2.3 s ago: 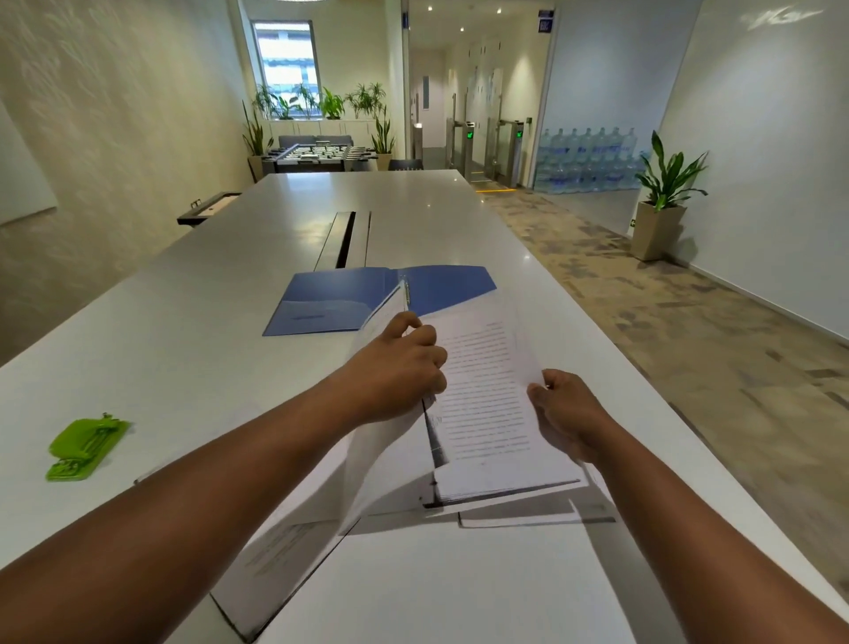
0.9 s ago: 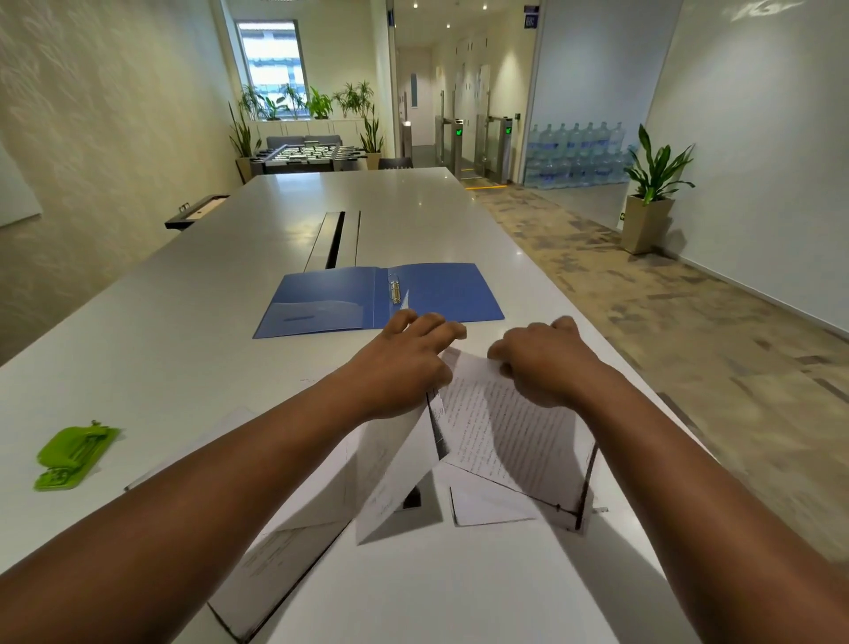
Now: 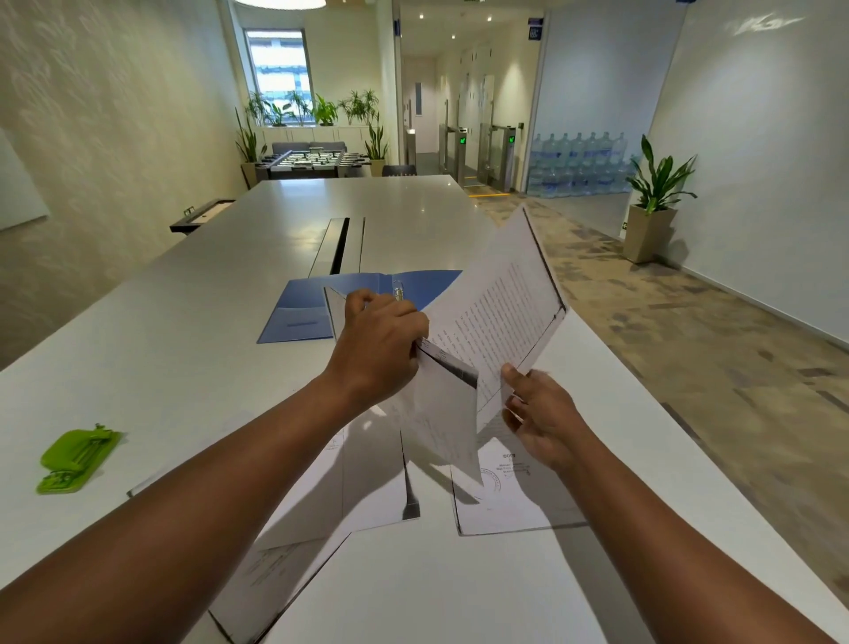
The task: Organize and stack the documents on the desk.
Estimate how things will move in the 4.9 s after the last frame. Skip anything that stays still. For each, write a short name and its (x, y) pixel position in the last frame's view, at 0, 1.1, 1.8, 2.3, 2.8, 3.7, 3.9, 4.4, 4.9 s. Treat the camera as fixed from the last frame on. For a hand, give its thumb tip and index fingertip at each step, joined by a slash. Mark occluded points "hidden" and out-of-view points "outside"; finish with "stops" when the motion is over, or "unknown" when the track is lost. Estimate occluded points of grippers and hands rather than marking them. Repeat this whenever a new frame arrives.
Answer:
stack of paper documents: (497, 312) (512, 453) (546, 494) (517, 440) (510, 450) (507, 423) (485, 374) (466, 342) (472, 345)
densely handwritten sheet: (431, 398) (395, 454) (448, 455) (511, 440) (510, 450) (506, 424) (484, 375) (466, 343) (472, 345)
left hand: (418, 342)/(413, 346) (426, 401)/(433, 389) (402, 398)/(397, 363) (415, 413)/(407, 391) (437, 438)/(424, 420) (464, 400)/(464, 388) (440, 359)/(443, 349) (410, 338)/(409, 322) (408, 342)/(413, 325)
right hand: (502, 370)/(504, 368) (510, 389)/(523, 385) (520, 436)/(510, 422) (555, 400)/(548, 404) (544, 416)/(561, 402) (541, 412)/(571, 398) (531, 379)/(531, 365) (504, 361)/(503, 343) (499, 362)/(504, 342)

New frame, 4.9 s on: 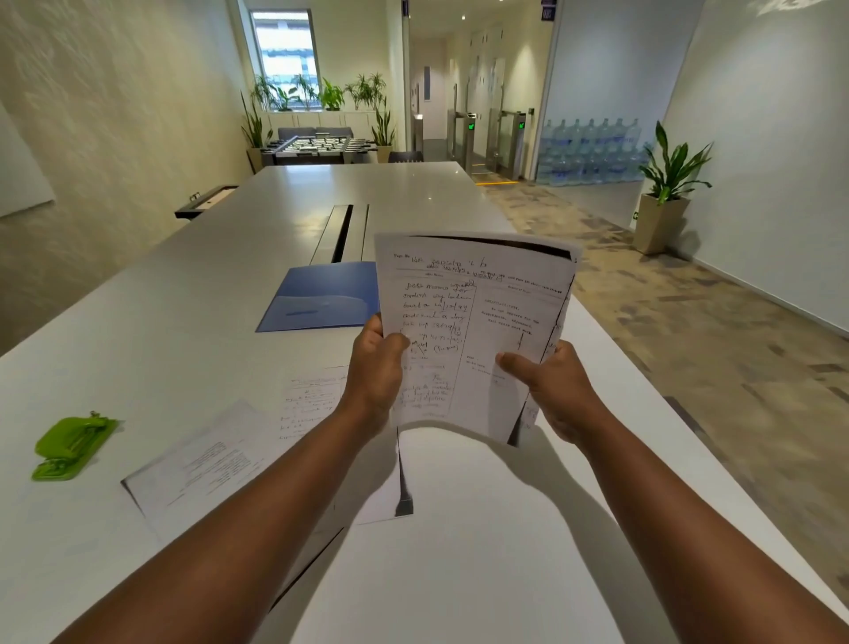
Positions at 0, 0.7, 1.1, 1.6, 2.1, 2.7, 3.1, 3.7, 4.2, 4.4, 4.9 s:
stack of paper documents: (471, 339) (477, 345) (441, 375) (383, 423) (376, 429) (423, 394) (453, 365) (397, 348) (426, 348) (428, 352) (417, 393)
densely handwritten sheet: (471, 339) (477, 345) (442, 375) (384, 423) (378, 429) (424, 394) (455, 365) hidden hidden hidden hidden
half-filled handwritten sheet: (321, 425) (321, 425) (321, 425) (289, 452) (279, 462) (282, 346) (336, 356) (384, 349) (418, 348) (421, 354) (410, 396)
typed paper sheets: (210, 471) (210, 471) (210, 471) (210, 471) (210, 471) (210, 471) (210, 471) (210, 471) (210, 471) (210, 471) (245, 524)
left hand: (405, 334)/(411, 316) (425, 349)/(424, 341) (371, 370)/(366, 365) (321, 436)/(275, 425) (312, 431)/(290, 418) (266, 308)/(271, 292) (309, 320)/(315, 305) (339, 324)/(333, 319) (366, 348)/(362, 330) (370, 359)/(371, 344) (306, 424)/(282, 412)
right hand: (499, 356)/(504, 336) (504, 364)/(506, 349) (477, 375)/(479, 364) (419, 415)/(425, 403) (415, 424)/(421, 411) (459, 392)/(464, 377) (453, 360)/(451, 351) (441, 338)/(442, 330) (453, 371)/(456, 351) (452, 376)/(452, 357) (444, 374)/(458, 363)

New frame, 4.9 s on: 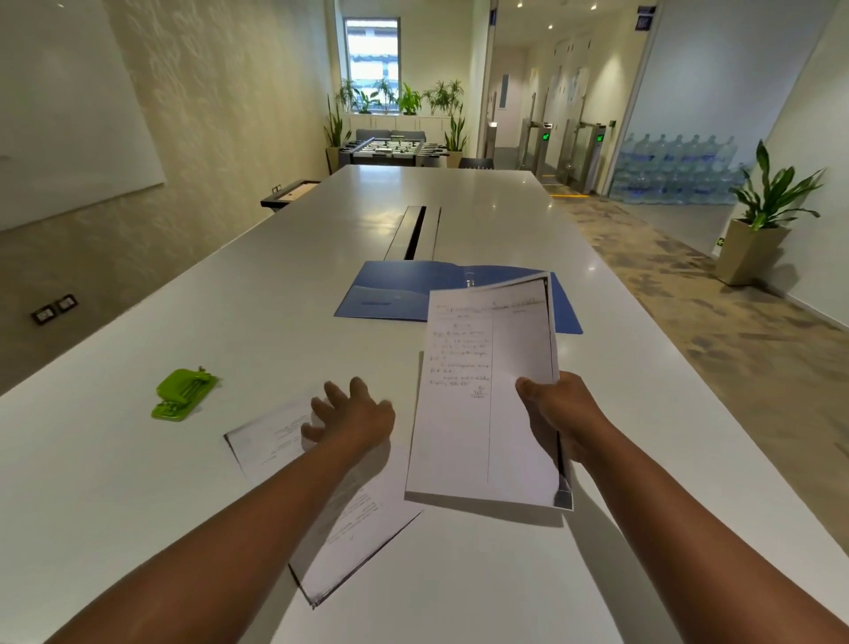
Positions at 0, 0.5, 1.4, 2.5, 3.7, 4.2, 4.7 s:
stack of paper documents: (490, 392) (495, 436) (520, 416) (530, 425) (546, 406) (480, 397) (480, 407)
half-filled handwritten sheet: (490, 392) (495, 436) (520, 416) (531, 424) (552, 373) hidden hidden
typed paper sheets: (325, 485) (366, 456) (386, 454) (407, 453) (461, 355) (487, 398) (489, 406)
left hand: (380, 406)/(357, 391) (386, 444)/(405, 398) (419, 426)/(371, 426) (403, 417)/(361, 413) (423, 326)/(417, 310) (433, 349)/(423, 346) (431, 349)/(430, 349)
right hand: (517, 377)/(531, 369) (516, 419)/(529, 412) (548, 404)/(568, 399) (558, 408)/(580, 407) (539, 392)/(545, 388) (512, 372)/(503, 364) (517, 362)/(512, 351)

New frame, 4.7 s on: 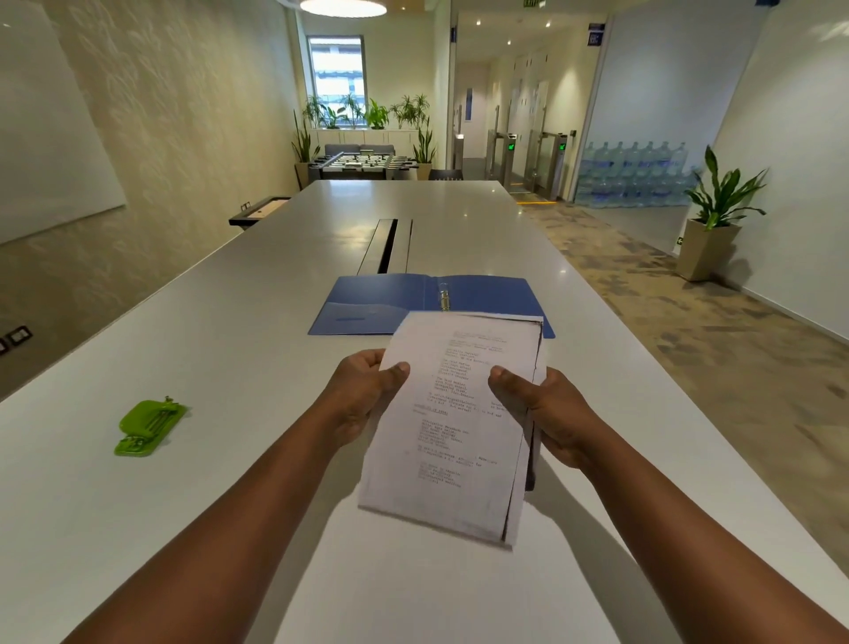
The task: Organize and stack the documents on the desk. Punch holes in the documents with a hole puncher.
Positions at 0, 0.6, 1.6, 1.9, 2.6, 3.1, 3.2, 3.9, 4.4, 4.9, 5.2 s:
stack of paper documents: (458, 418) (461, 340) (460, 361) (460, 364) (460, 361) (461, 355) (457, 359) (455, 368) (392, 411) (297, 427) (278, 427)
typed paper sheets: (455, 425) (462, 347) (460, 361) (460, 364) (460, 361) (461, 355) (457, 359) (455, 368) (392, 411) (297, 427) (278, 427)
left hand: (406, 363)/(405, 363) (405, 325)/(392, 309) (416, 361)/(412, 349) (417, 366)/(413, 352) (417, 368)/(412, 356) (414, 368)/(409, 355) (414, 375)/(411, 363) (409, 374)/(406, 365) (325, 397)/(316, 402) (129, 406)/(127, 418) (148, 404)/(131, 426)
right hand: (491, 372)/(486, 361) (501, 362)/(500, 341) (482, 388)/(483, 363) (482, 390)/(482, 364) (482, 379)/(482, 365) (486, 378)/(484, 365) (482, 384)/(480, 369) (480, 371)/(477, 366) (425, 408)/(417, 400) (330, 426)/(320, 415) (311, 423)/(303, 413)

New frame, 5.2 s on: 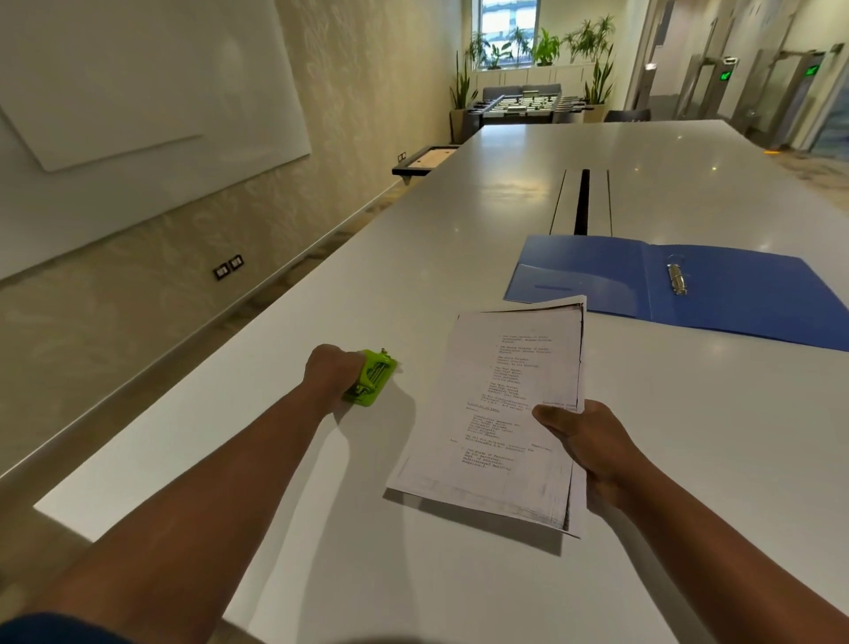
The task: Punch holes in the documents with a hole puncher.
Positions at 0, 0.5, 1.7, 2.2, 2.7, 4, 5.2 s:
green hole puncher: (370, 377) (521, 402) (681, 449) (685, 451) (681, 451) (667, 448) (668, 443)
stack of paper documents: (499, 409) (656, 419) (815, 486) (793, 479) (792, 477) (782, 475) outside
typed paper sheets: (499, 409) (656, 419) (815, 486) (793, 479) (792, 477) (782, 475) outside
left hand: (365, 353)/(351, 372) (520, 376)/(498, 388) (665, 418)/(648, 440) (684, 425)/(653, 441) (681, 428)/(661, 416) (661, 431)/(628, 452) (809, 432)/(780, 432)
right hand: (538, 414)/(529, 400) (705, 424)/(695, 408) outside/(845, 471) (828, 471)/(816, 458) (828, 469)/(817, 458) (825, 473)/(808, 459) outside

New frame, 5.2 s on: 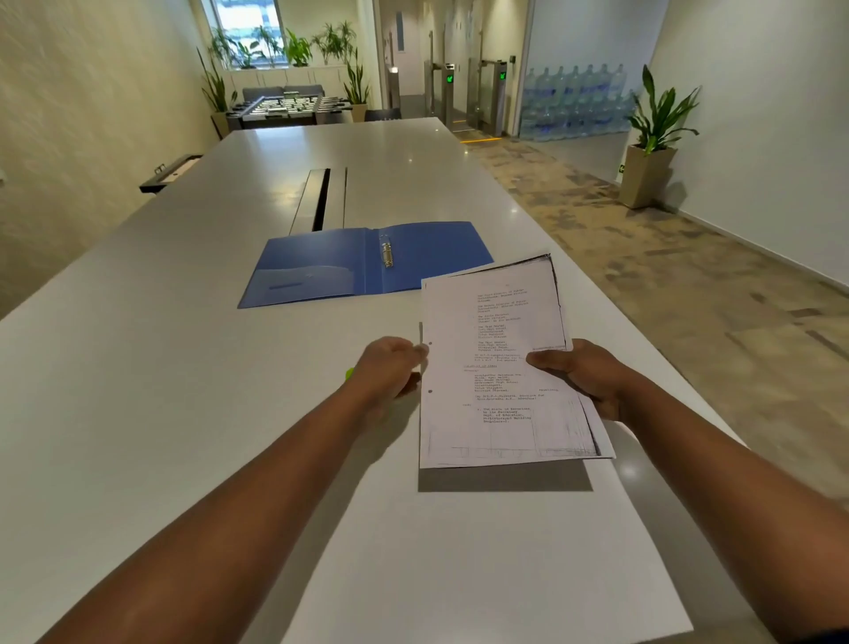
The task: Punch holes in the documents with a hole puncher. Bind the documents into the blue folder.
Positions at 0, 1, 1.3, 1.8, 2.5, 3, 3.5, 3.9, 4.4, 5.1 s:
green hole puncher: (352, 374) (352, 374) (352, 374) (352, 374) (352, 374) (367, 394) (364, 394) (296, 402) (71, 449) (38, 455)
stack of paper documents: (504, 364) (604, 391) (600, 393) (594, 389) (594, 389) (594, 389) (594, 389) (594, 389) hidden hidden
typed paper sheets: (504, 364) (604, 391) (600, 393) (594, 389) (594, 389) (594, 389) (594, 389) (594, 389) hidden hidden
left hand: (425, 349)/(418, 355) (553, 377)/(527, 352) (555, 382)/(528, 352) (552, 384)/(537, 379) (534, 371)/(526, 355) (367, 365)/(351, 359) (353, 381)/(341, 399) (275, 390)/(263, 415) (49, 433)/(38, 462) (12, 419)/(11, 430)
right hand: (531, 360)/(521, 354) (643, 379)/(652, 345) (641, 381)/(652, 346) (593, 378)/(592, 353) (565, 379)/(565, 348) (402, 416)/(411, 361) (373, 420)/(370, 366) (292, 434)/(301, 369) (66, 483)/(97, 410) (95, 454)/(123, 388)

